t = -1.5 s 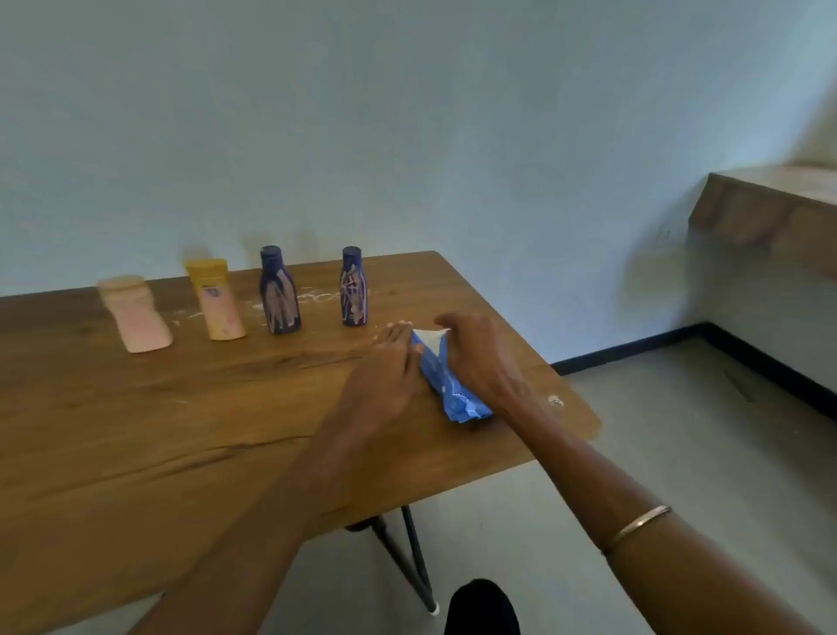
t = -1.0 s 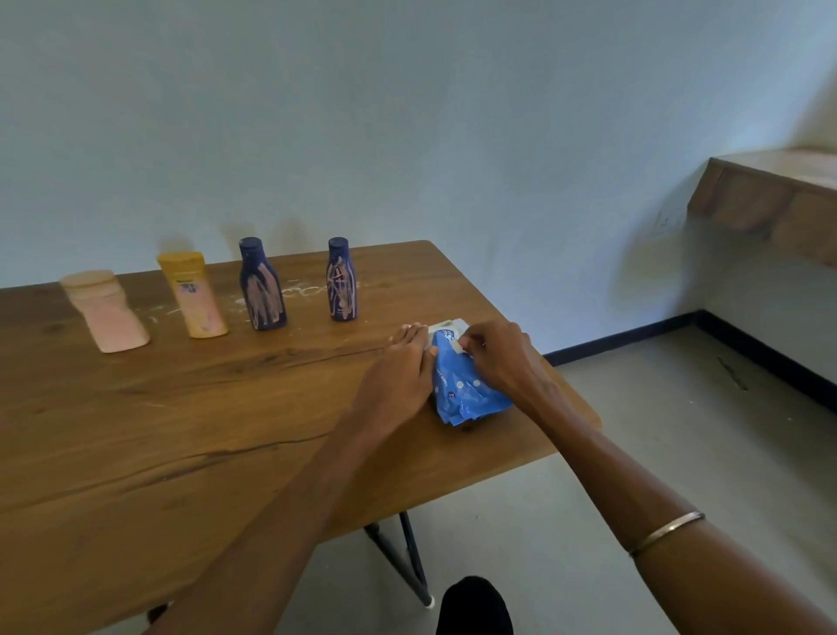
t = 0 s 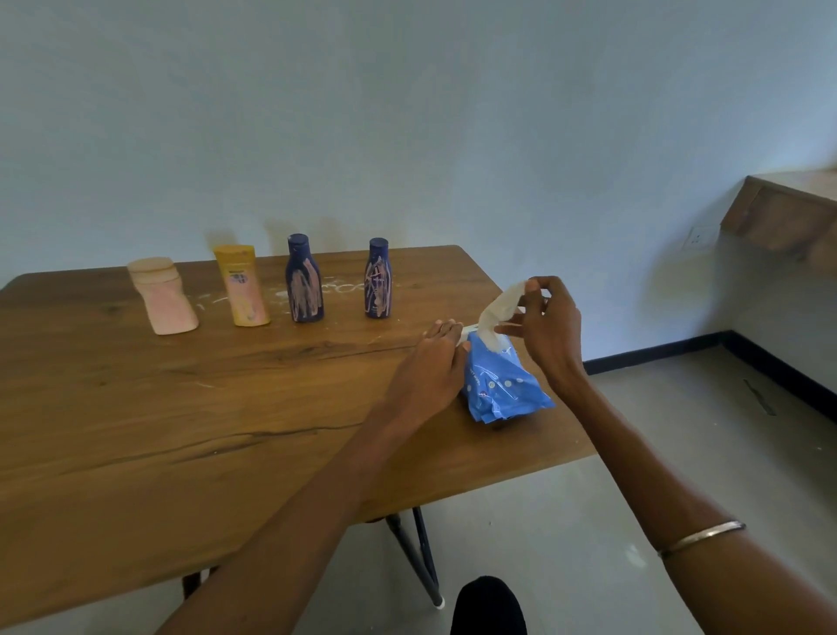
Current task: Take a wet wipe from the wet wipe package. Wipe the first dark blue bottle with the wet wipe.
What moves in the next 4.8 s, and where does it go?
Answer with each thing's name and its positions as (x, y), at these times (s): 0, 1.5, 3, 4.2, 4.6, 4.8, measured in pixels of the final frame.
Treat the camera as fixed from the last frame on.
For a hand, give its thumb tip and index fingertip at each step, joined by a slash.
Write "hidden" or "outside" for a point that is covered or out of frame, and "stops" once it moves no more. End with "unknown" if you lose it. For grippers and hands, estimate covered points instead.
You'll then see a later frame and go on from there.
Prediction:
white wet wipe: (500, 312) (396, 299) (373, 284) (321, 315) (321, 323) (330, 347)
dark blue lotion bottle: (378, 279) (378, 279) (323, 302) (318, 344) stops
left hand: (463, 341)/(458, 318) (351, 313)/(360, 304) (354, 313)/(331, 299) (293, 335)/(338, 347) (289, 334)/(333, 343) (291, 340)/(329, 341)
right hand: (535, 285)/(525, 287) (395, 297)/(403, 286) (376, 277)/(381, 261) (331, 325)/(329, 307) (327, 326)/(324, 309) (338, 349)/(330, 331)

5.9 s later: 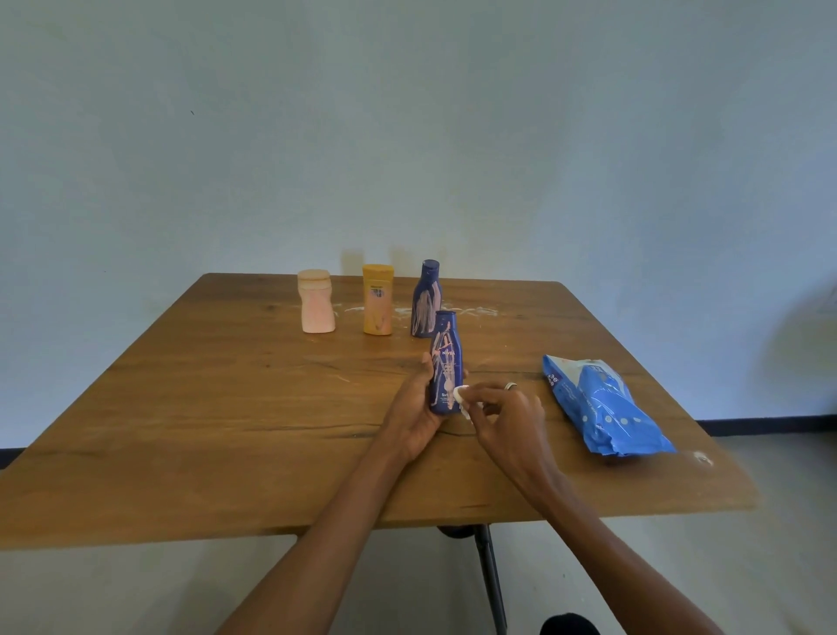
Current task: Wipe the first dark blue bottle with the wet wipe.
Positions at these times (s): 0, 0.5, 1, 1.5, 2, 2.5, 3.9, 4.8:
white wet wipe: (462, 398) (462, 413) (441, 413) (436, 408) (434, 395) (436, 387) (437, 352) (446, 311)
right hand: (466, 407)/(462, 387) (462, 416)/(462, 394) (438, 423)/(437, 399) (427, 421)/(432, 394) (420, 394)/(436, 374) (428, 386)/(447, 354) (430, 347)/(447, 309) (451, 310)/(455, 303)

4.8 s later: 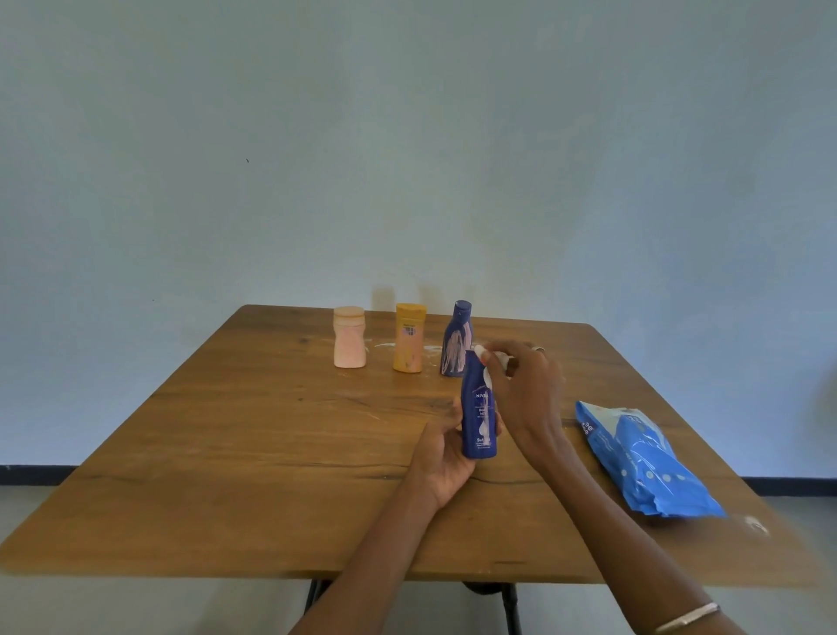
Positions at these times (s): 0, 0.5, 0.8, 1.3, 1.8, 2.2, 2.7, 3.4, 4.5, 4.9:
white wet wipe: (481, 354) (485, 355) (485, 358) (492, 387) (499, 395) (501, 389) (498, 390) (479, 404) (494, 408) (496, 412)
right hand: (486, 353)/(490, 346) (487, 357)/(492, 344) (487, 359)/(492, 346) (493, 387)/(491, 372) (486, 398)/(490, 381) (493, 394)/(494, 377) (493, 396)/(492, 377) (484, 435)/(476, 400) (501, 415)/(490, 398) (501, 416)/(490, 403)

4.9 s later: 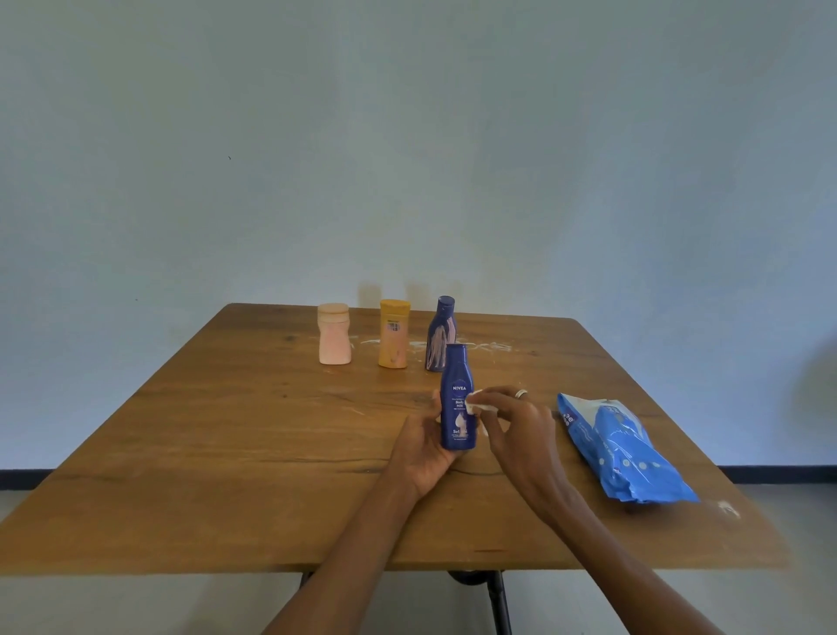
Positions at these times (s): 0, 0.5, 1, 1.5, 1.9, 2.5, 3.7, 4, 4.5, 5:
white wet wipe: (476, 406) (473, 420) (475, 411) (468, 427) (457, 417) (460, 383) (474, 339) (465, 352) (475, 370) (484, 361)
right hand: (481, 409)/(471, 396) (475, 425)/(471, 407) (475, 416)/(474, 396) (472, 433)/(470, 410) (461, 429)/(459, 408) (468, 397)/(462, 379) (475, 330)/(470, 334) (466, 341)/(459, 340) (483, 376)/(478, 365) (488, 365)/(483, 345)

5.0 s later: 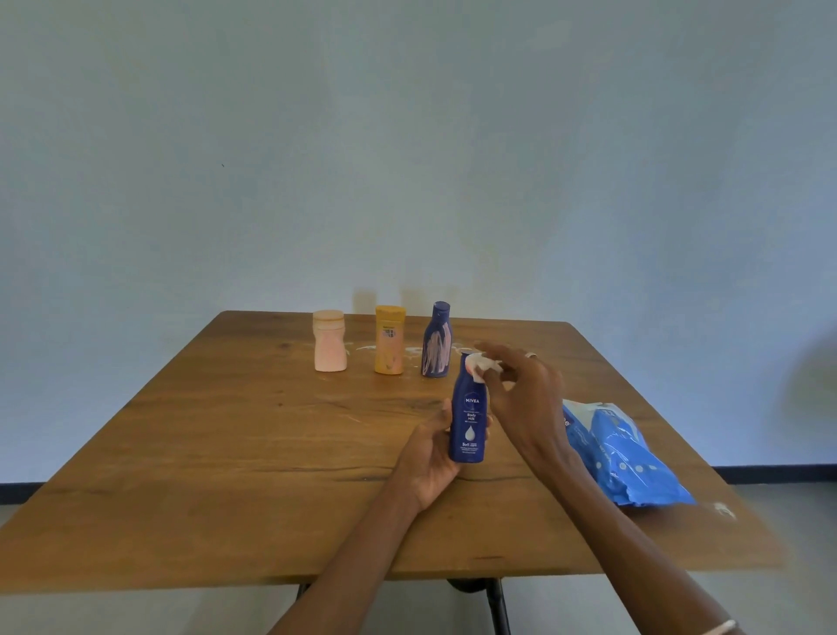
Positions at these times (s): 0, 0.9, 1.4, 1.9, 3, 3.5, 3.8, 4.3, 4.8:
white wet wipe: (480, 367) (466, 394) (465, 399) (466, 440) (453, 389) (448, 380) (452, 390) (471, 383) (470, 393)
dark blue lotion bottle: (468, 408) (457, 404) (456, 403) (452, 401) (457, 411) (459, 411) stops
left hand: (455, 406)/(473, 405) (442, 401)/(463, 400) (439, 402)/(459, 401) (435, 401)/(461, 405) (451, 411)/(464, 406) (460, 410)/(464, 402) (455, 413)/(466, 406) (464, 412)/(466, 407) (465, 410)/(461, 403)
right hand: (484, 370)/(479, 350) (472, 404)/(469, 385) (466, 409)/(466, 393) (464, 446)/(463, 426) (455, 387)/(457, 368) (461, 395)/(461, 377) (467, 404)/(462, 388) (472, 384)/(476, 375) (476, 416)/(473, 396)

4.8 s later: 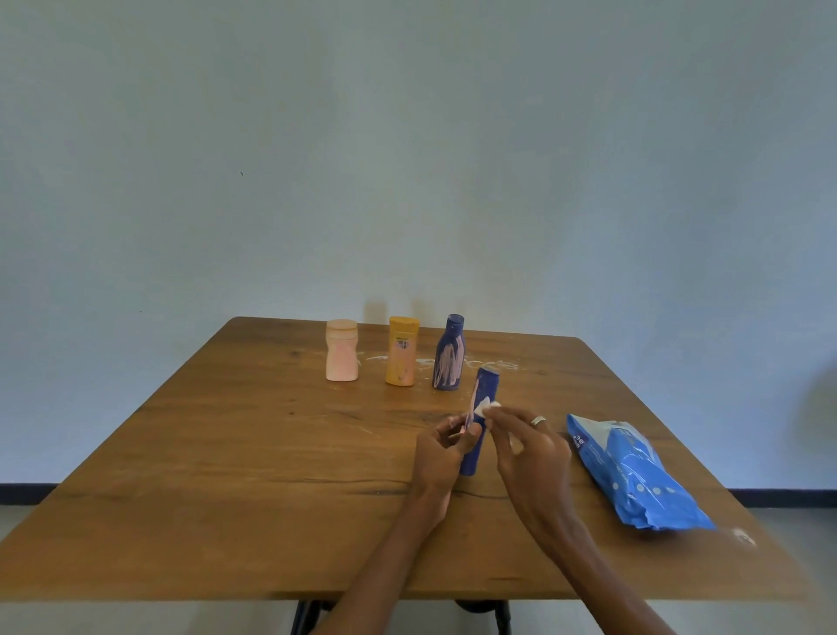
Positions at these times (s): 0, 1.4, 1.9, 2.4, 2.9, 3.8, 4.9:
white wet wipe: (487, 408) (482, 390) (476, 397) (484, 386) (484, 377) (483, 441) (480, 456)
left hand: (480, 425)/(475, 417) (449, 411)/(477, 416) (457, 420)/(478, 417) (455, 420)/(483, 425) (461, 423)/(486, 426) (455, 423)/(480, 423) (446, 423)/(466, 422)
right hand: (493, 432)/(490, 412) (490, 400)/(486, 389) (485, 409)/(480, 393) (489, 395)/(485, 382) (493, 385)/(488, 375) (491, 457)/(486, 440) (481, 473)/(480, 460)

